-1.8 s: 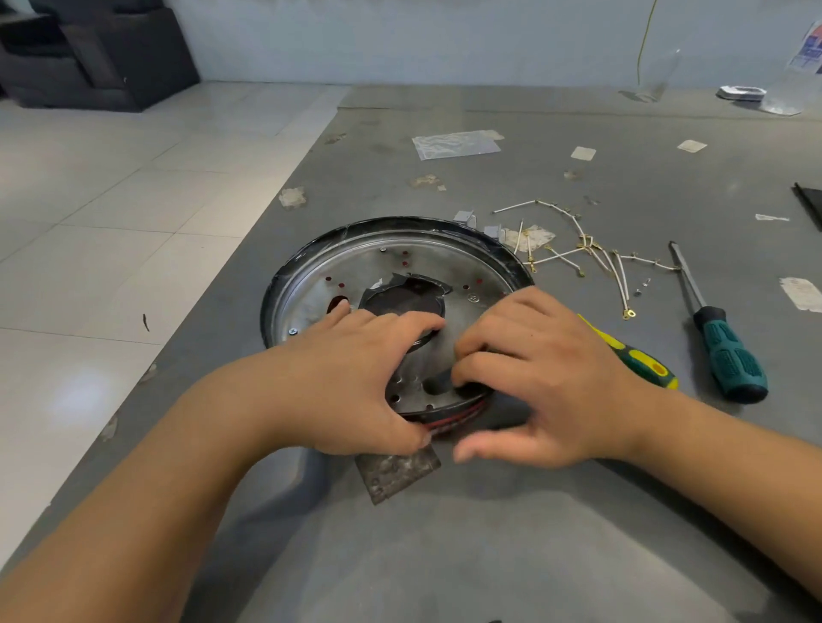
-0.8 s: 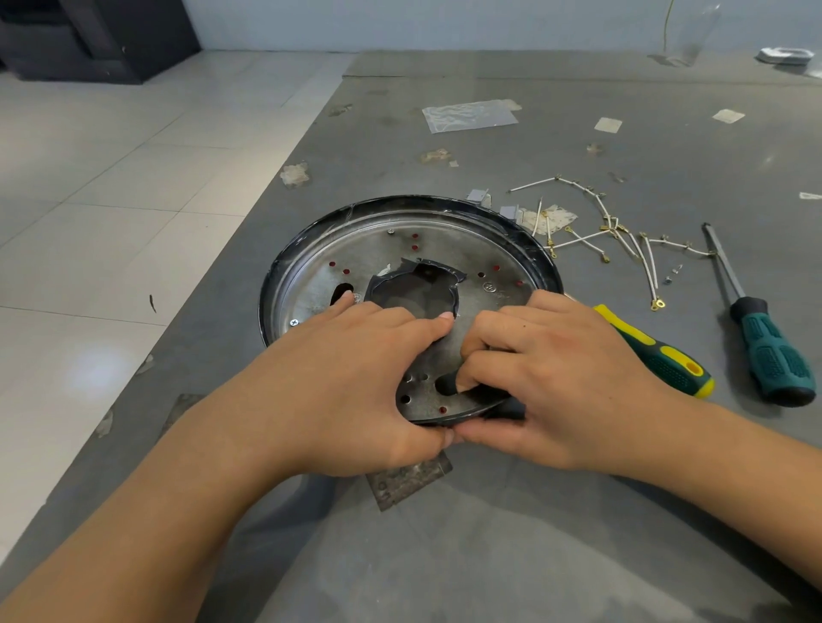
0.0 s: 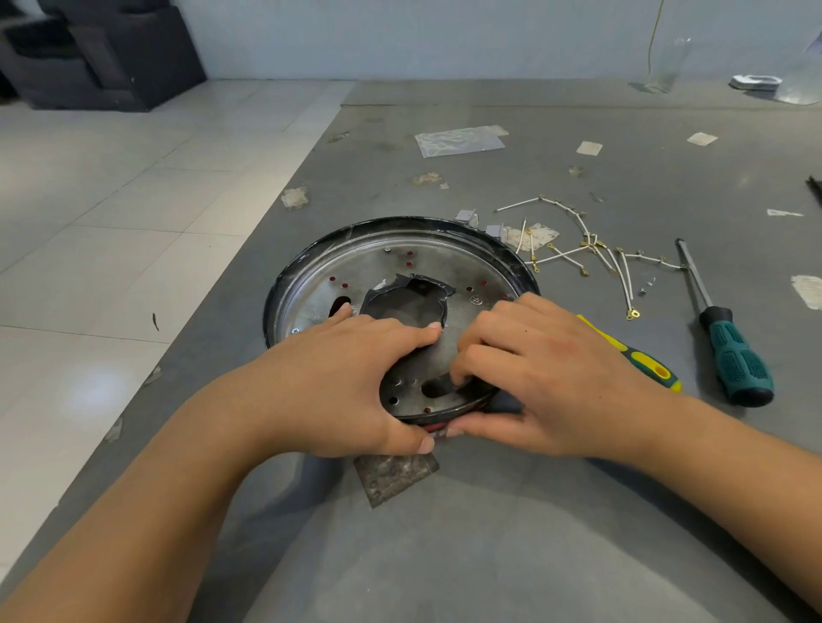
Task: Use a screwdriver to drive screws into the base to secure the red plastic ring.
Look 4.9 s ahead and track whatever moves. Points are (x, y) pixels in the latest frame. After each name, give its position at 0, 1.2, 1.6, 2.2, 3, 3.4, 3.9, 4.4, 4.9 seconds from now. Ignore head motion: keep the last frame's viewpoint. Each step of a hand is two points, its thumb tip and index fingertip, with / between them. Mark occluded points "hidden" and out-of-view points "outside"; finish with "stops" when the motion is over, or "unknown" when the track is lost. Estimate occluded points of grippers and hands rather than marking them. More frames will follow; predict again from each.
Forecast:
green and yellow screwdriver: (598, 334) (598, 334) (598, 334) (598, 334) (598, 334) (594, 339) (580, 239) (525, 271) (525, 271)
small silver screw: (650, 284) (644, 282) (640, 260) (492, 285) (473, 294) (462, 284) (448, 271) (385, 248) (387, 249)
left hand: (438, 446)/(449, 319) (469, 368)/(480, 312) (467, 365)/(474, 309) (491, 299)/(488, 286) (461, 289)/(461, 291) (449, 293)/(464, 300) (423, 274)/(432, 271) (380, 256)/(387, 247) (377, 251)/(387, 249)
right hand: (445, 420)/(467, 377) (652, 277)/(638, 273) (655, 262)/(631, 255) (487, 273)/(495, 252) (509, 263)/(482, 247) (557, 346)/(575, 322) (561, 245)/(557, 231) (513, 275)/(484, 255) (515, 276)/(486, 254)

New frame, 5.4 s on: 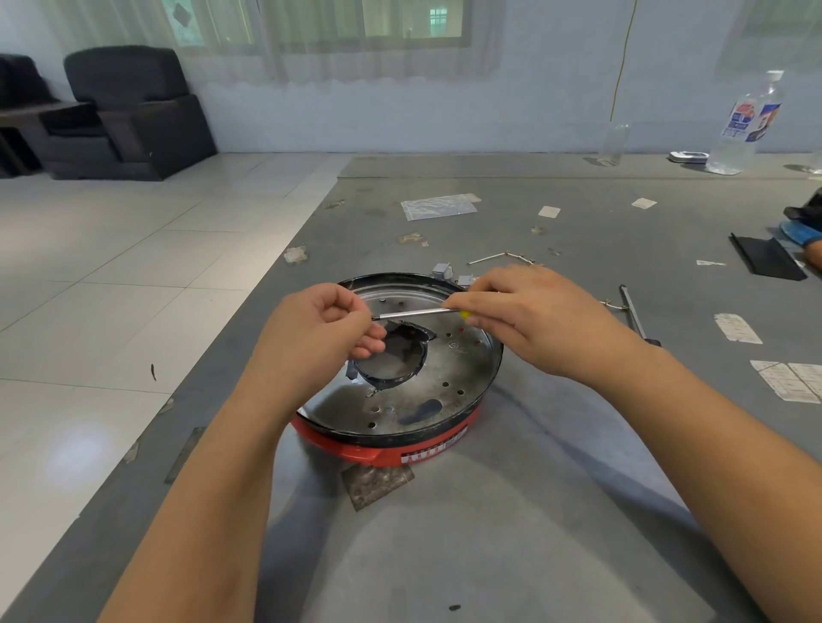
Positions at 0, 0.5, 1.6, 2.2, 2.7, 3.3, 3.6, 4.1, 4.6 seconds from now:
round metal base with red plastic ring: (388, 365) (388, 365) (388, 365) (388, 365) (388, 365) (366, 344) (340, 327) (331, 323) (324, 318)
green and yellow screwdriver: (470, 311) (446, 297) (425, 282) (418, 284) (421, 285) (499, 240) (501, 309) (466, 377) (446, 394)
small silver screw: (369, 319) hidden (397, 393) (408, 407) (410, 410) (412, 413) stops
left hand: (357, 322)/(367, 322) (401, 330)/(407, 342) (391, 429)/(391, 382) (405, 439)/(388, 385) (404, 438)/(391, 382) (377, 421)/(366, 372) (374, 380)/(349, 347) (376, 376)/(343, 350) (380, 368)/(340, 346)
right hand: (473, 315)/(449, 299) (455, 301)/(425, 284) (426, 272)/(427, 260) (421, 280)/(417, 251) (424, 279)/(419, 248) (499, 229)/(484, 220) (471, 304)/(484, 294) (419, 414)/(429, 371) (412, 409)/(421, 389)

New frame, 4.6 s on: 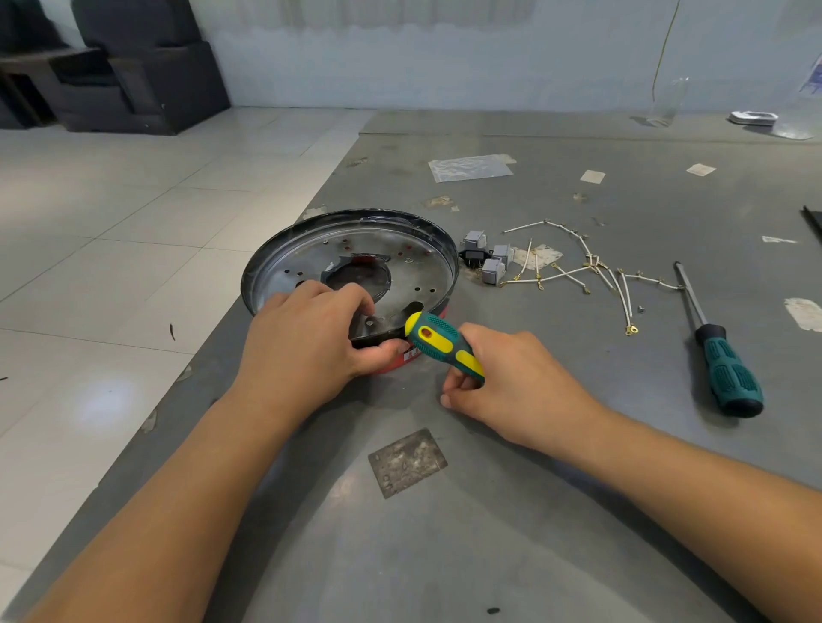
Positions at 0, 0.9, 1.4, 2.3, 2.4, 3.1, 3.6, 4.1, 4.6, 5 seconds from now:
round metal base with red plastic ring: (351, 288) (424, 334) (429, 332) (432, 334) (432, 334) (432, 334) (432, 334) (432, 334) (427, 325) (425, 327)
green and yellow screwdriver: (484, 378) (480, 327) (465, 338) (464, 344) (465, 344) (470, 346) (481, 316) (489, 218) (502, 246) (498, 256)
left hand: (412, 346)/(367, 319) (444, 438)/(417, 347) (389, 402)/(372, 323) (398, 409)/(379, 327) (398, 408)/(379, 328) (396, 409)/(378, 330) (397, 406)/(387, 330) (408, 410)/(393, 353) (442, 406)/(427, 365) (441, 406)/(428, 366)
right hand: (445, 391)/(456, 370) (437, 381)/(450, 349) (433, 400)/(444, 356) (425, 404)/(445, 372) (426, 406)/(446, 372) (437, 399)/(445, 374) (426, 346)/(444, 338) (475, 154)/(471, 206) (490, 227)/(492, 235) (487, 240)/(488, 249)

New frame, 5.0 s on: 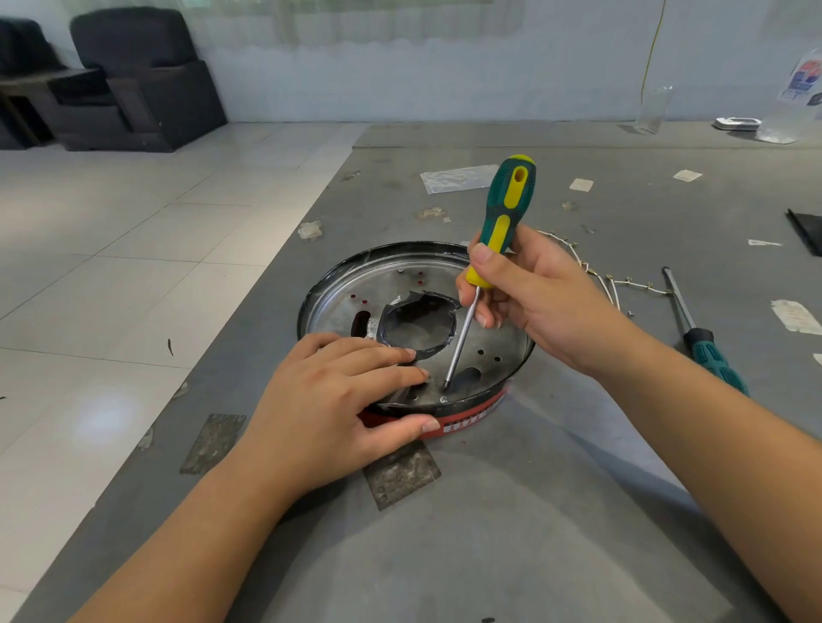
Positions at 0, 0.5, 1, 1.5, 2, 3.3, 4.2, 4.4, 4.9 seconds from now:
green and yellow screwdriver: (484, 267) (477, 267) (459, 279) (449, 279) (458, 296) (461, 297) (463, 303) (449, 291) (444, 290)
small silver screw: (444, 399) (444, 399) (450, 407) (451, 408) (456, 420) (452, 417) (452, 411) (447, 406) (446, 405)
left hand: (433, 416)/(420, 377) (433, 416)/(423, 374) (439, 423)/(425, 380) (463, 364)/(461, 363) (467, 362)/(485, 330) (464, 360)/(470, 354) (482, 370)/(479, 327) (474, 435)/(479, 345) (471, 424)/(471, 338)
right hand: (473, 252)/(475, 260) (460, 259)/(462, 259) (401, 303)/(429, 251) (389, 295)/(433, 267) (397, 195)/(406, 192) (421, 148)/(436, 202) (411, 207)/(443, 202) (440, 188)/(396, 182) (403, 181)/(390, 180)

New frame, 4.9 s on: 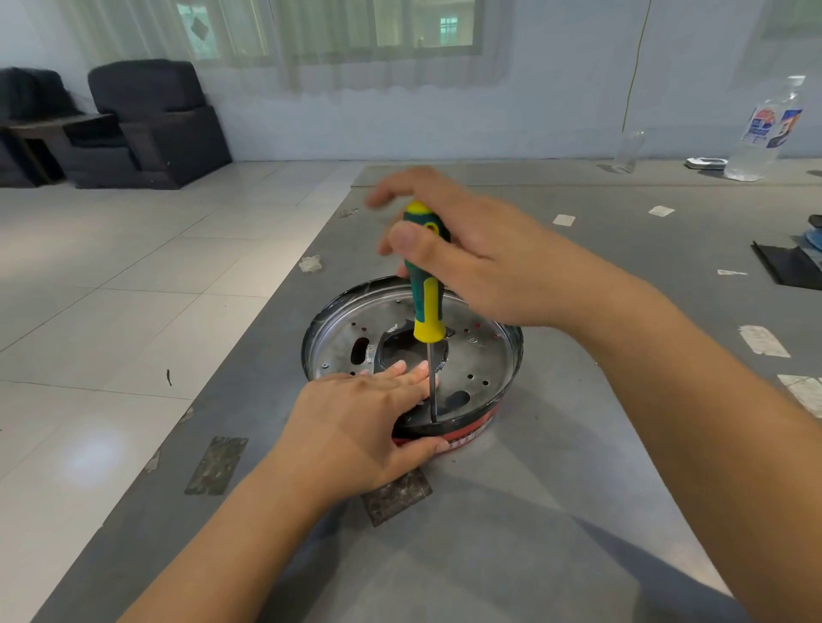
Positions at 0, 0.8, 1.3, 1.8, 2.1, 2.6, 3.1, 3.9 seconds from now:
round metal base with red plastic ring: (412, 361) (412, 361) (412, 361) (412, 361) (412, 361) (411, 362) (403, 364) (398, 382)
green and yellow screwdriver: (429, 319) (441, 323) (441, 318) (447, 320) (455, 292) (544, 327) (546, 359) (545, 394)
left hand: (458, 441)/(458, 362) (457, 444)/(459, 366) (458, 446)/(456, 376) (456, 445)/(455, 368) (456, 443)/(457, 367) (456, 445)/(456, 368) (411, 451)/(426, 381) (425, 473)/(439, 382)
right hand: (393, 229)/(382, 226) (424, 238)/(386, 231) (433, 236)/(387, 219) (414, 255)/(414, 221) (431, 234)/(443, 168) (494, 279)/(503, 277) (494, 321)/(503, 314) (484, 350)/(491, 345)

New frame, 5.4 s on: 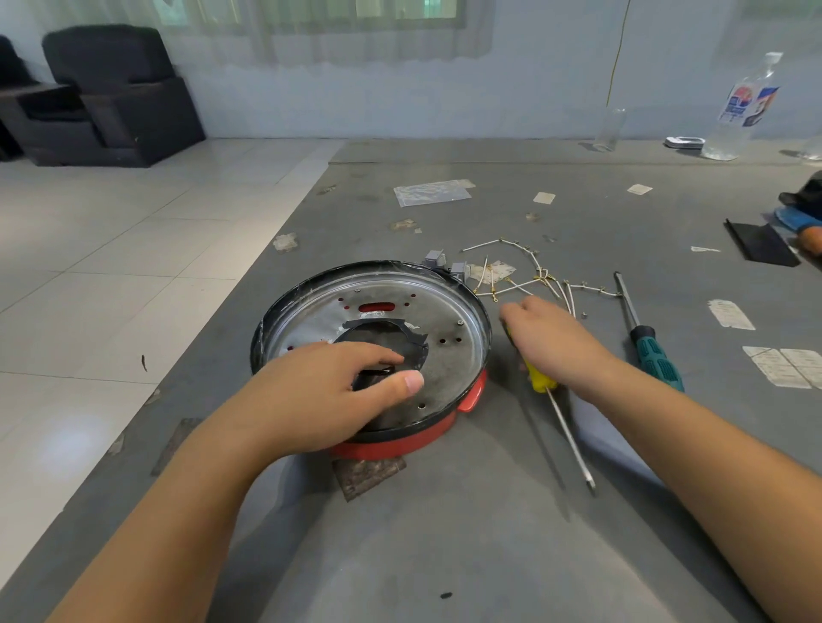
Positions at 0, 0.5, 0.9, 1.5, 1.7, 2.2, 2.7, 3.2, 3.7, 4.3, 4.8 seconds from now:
green and yellow screwdriver: (539, 376) (530, 392) stops
small silver screw: (584, 315) (584, 315) (576, 305) (563, 293) (497, 285) (389, 380) (396, 420) stops
left hand: (420, 372)/(415, 347) (393, 369)/(401, 352) (390, 362)/(399, 352) (389, 364)/(402, 352) (380, 361)/(400, 355) (341, 371)/(370, 371) (323, 379)/(364, 387) stops
right hand: (507, 313)/(511, 331) (485, 327)/(499, 333) (592, 314)/(576, 312) (572, 287)/(563, 291) (506, 284)/(500, 284) (392, 374)/(387, 371) (394, 410)/(385, 409) (392, 413)/(387, 413) (385, 415)/(386, 411) (391, 410)/(386, 409) (512, 284)/(508, 282)

